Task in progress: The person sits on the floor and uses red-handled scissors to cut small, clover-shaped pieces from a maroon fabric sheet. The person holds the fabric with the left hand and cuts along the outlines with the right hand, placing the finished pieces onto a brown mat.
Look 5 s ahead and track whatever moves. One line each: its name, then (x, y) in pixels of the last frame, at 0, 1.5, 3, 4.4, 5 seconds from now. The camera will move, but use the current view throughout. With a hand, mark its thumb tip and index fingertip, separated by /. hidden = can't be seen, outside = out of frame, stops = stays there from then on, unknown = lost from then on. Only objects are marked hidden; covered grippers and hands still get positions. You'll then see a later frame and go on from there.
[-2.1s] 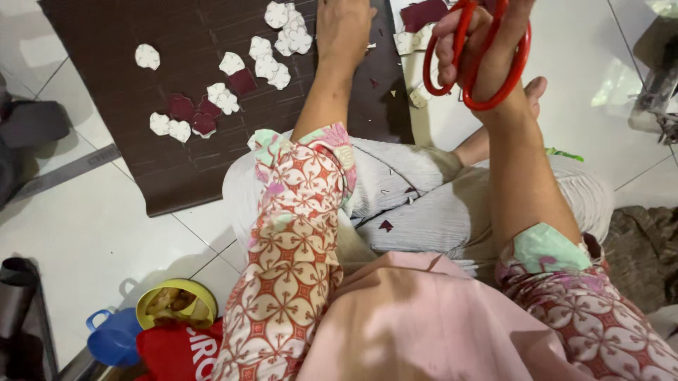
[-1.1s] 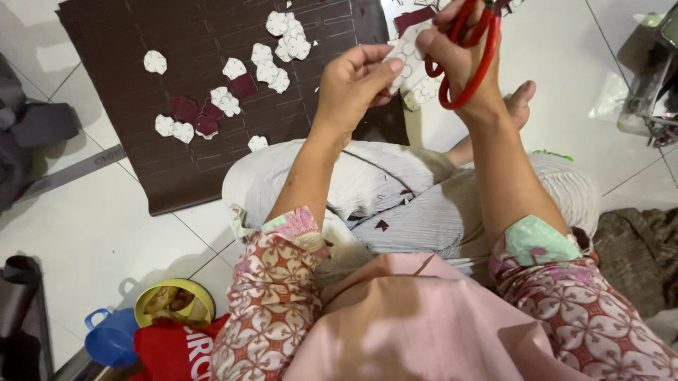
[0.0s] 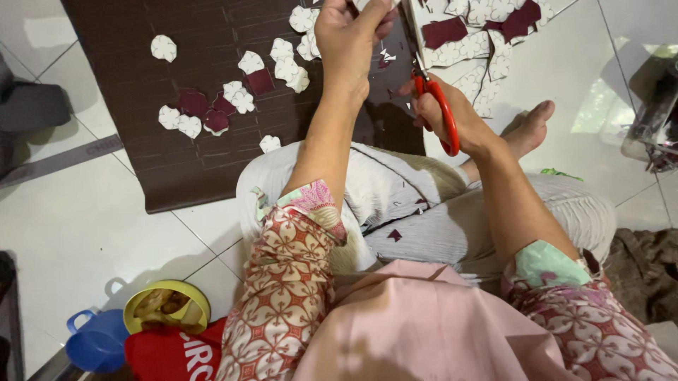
red-handled scissors: (430, 95) (444, 83) (452, 80) (440, 80) (447, 78)
small white-backed fabric piece: (371, 4) (411, 19) hidden (408, 31) hidden
left hand: outside (412, 8)/(405, 17) (417, 16)/(411, 26) (406, 12)/(401, 22) (410, 14)/(406, 27)
right hand: (420, 96)/(405, 97) (466, 90)/(421, 95) (476, 82)/(443, 101) (448, 92)/(410, 86) (469, 88)/(426, 95)

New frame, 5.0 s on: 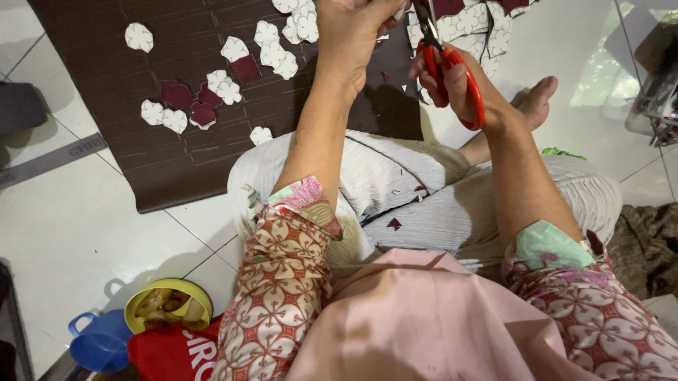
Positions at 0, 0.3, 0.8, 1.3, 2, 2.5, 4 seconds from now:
red-handled scissors: (442, 59) (447, 61) (448, 63) (457, 61) (487, 43) (475, 51) (450, 64)
small white-backed fabric piece: hidden hidden hidden (400, 13) (430, 14) (436, 19) (402, 13)
left hand: outside/(397, 5) outside/(398, 5) outside/(398, 6) outside/(393, 3) (425, 31)/(427, 4) (428, 12)/(427, 13) outside/(396, 8)
right hand: (466, 69)/(421, 77) (472, 72)/(424, 83) (476, 67)/(435, 80) (488, 69)/(448, 93) (452, 35)/(455, 40) (436, 49)/(440, 58) (456, 69)/(430, 88)

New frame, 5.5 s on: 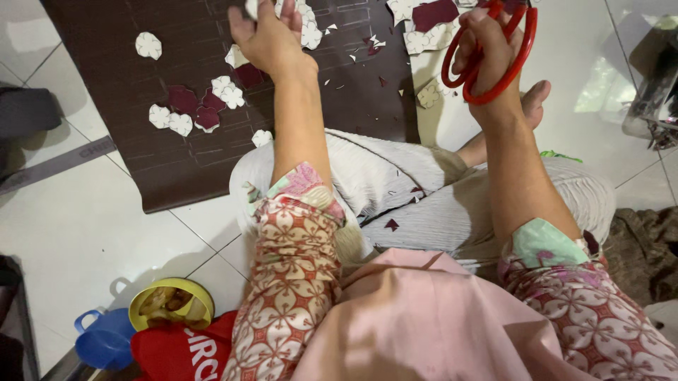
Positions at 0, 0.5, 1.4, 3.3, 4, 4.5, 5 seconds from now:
red-handled scissors: (493, 48) (504, 43) (512, 49) (537, 30) (577, 20) (545, 25) (507, 33)
maroon fabric strip with clover outlines: (432, 38) (432, 38) (432, 38) (432, 38) (432, 38) (432, 38) (446, 33)
maroon and white clover cutout: (249, 75) (249, 75) (249, 75) (240, 53) (226, 78) stops
left hand: outside (351, 54)/(335, 10) (389, 284)/(396, 253) (256, 66)/(219, 34) (382, 6)/outside (382, 16)/(395, 3) (423, 36)/(431, 15)
right hand: (479, 16)/(468, 25) (499, 7)/(480, 15) outside/(513, 30) outside/(534, 16) outside/(584, 1) outside/(534, 3) (489, 4)/outside

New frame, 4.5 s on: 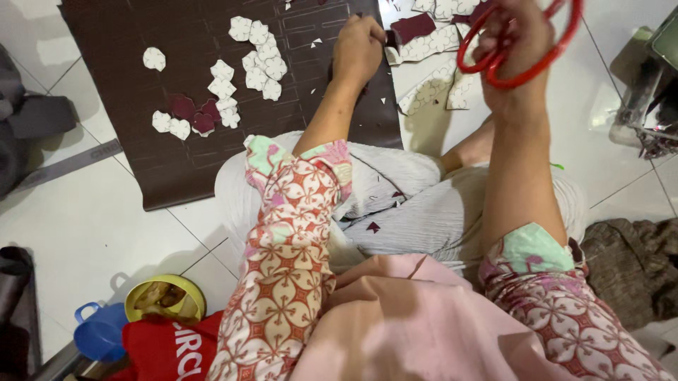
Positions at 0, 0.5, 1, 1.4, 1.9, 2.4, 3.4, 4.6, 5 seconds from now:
red-handled scissors: (519, 37) (485, 45) (476, 44) (457, 55) (451, 58) (411, 80) (415, 79) (427, 78) (430, 80)
small white-backed fabric piece: (390, 38) (390, 38) (390, 38) (390, 37) (378, 25) (372, 17) (381, 28) hidden hidden
maroon fabric strip with clover outlines: (424, 47) (427, 46) (422, 22) (348, 73) stops
left hand: (373, 33)/(385, 21) (412, 50)/(419, 31) (392, 27)/(393, 35) (385, 49)/(385, 41) (383, 27)/(381, 24) (371, 9)/(369, 8) (374, 14)/(374, 20) (369, 15)/(364, 29) (371, 17)/(363, 30)
right hand: outside/(507, 17) (465, 19)/(468, 13) (454, 20)/(454, 16) (427, 42)/(424, 28) (426, 41)/(417, 50) (404, 83)/(386, 83) (426, 83)/(391, 91) (433, 87)/(412, 97) (443, 87)/(419, 99)

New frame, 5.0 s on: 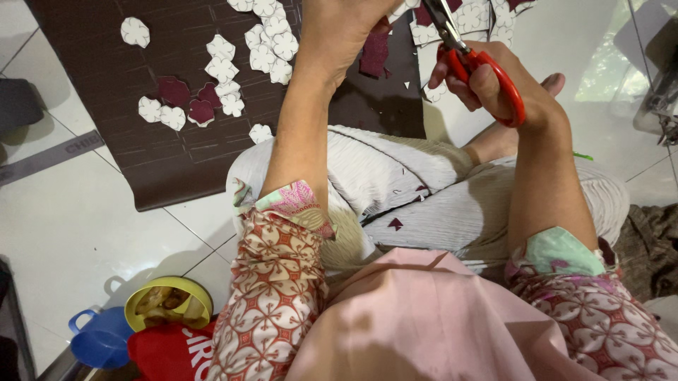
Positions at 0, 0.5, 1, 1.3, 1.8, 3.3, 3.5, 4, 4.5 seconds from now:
red-handled scissors: (468, 64) (482, 44) (500, 44) (461, 55) (455, 56) (462, 58) (455, 58) (451, 60) (457, 56)
small white-backed fabric piece: hidden (425, 7) (439, 12) hidden hidden hidden hidden hidden hidden
left hand: outside/(389, 1) outside (440, 19)/(440, 12) outside outside outside outside outside/(397, 6) outside
right hand: (494, 75)/(445, 82) (456, 43)/(452, 57) (471, 32)/(465, 29) (453, 62)/(423, 56) (452, 65)/(418, 64) (485, 60)/(430, 75) (474, 65)/(418, 66) (461, 70)/(417, 69) (472, 58)/(432, 73)

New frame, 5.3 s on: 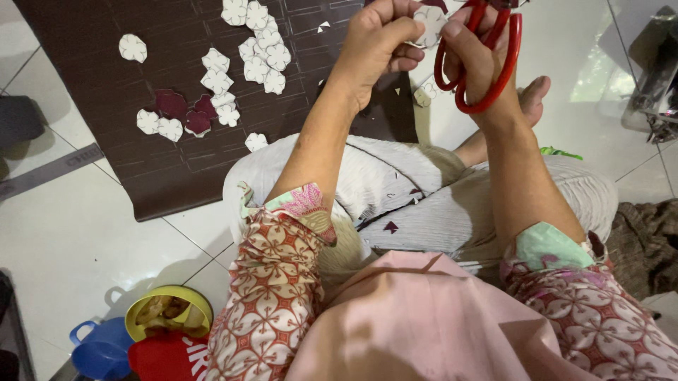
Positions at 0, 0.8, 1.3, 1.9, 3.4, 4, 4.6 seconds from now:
red-handled scissors: (482, 51) (489, 43) (480, 44) (506, 49) (527, 49) (439, 63) (428, 71)
small white-backed fabric piece: (428, 25) outside stops
maroon fabric strip with clover outlines: hidden (374, 8) (422, 34) (451, 23) (425, 25) (320, 8) (336, 16)
left hand: (416, 27)/(421, 20) (366, 64)/(362, 25) (408, 31)/(416, 15) (435, 45)/(441, 22) (428, 21)/(433, 3) outside outside
right hand: (453, 28)/(454, 33) (461, 16)/(464, 23) (456, 13)/(451, 20) (473, 22)/(493, 10) (494, 7)/(505, 9) (426, 62)/(410, 58) (415, 85)/(398, 68)

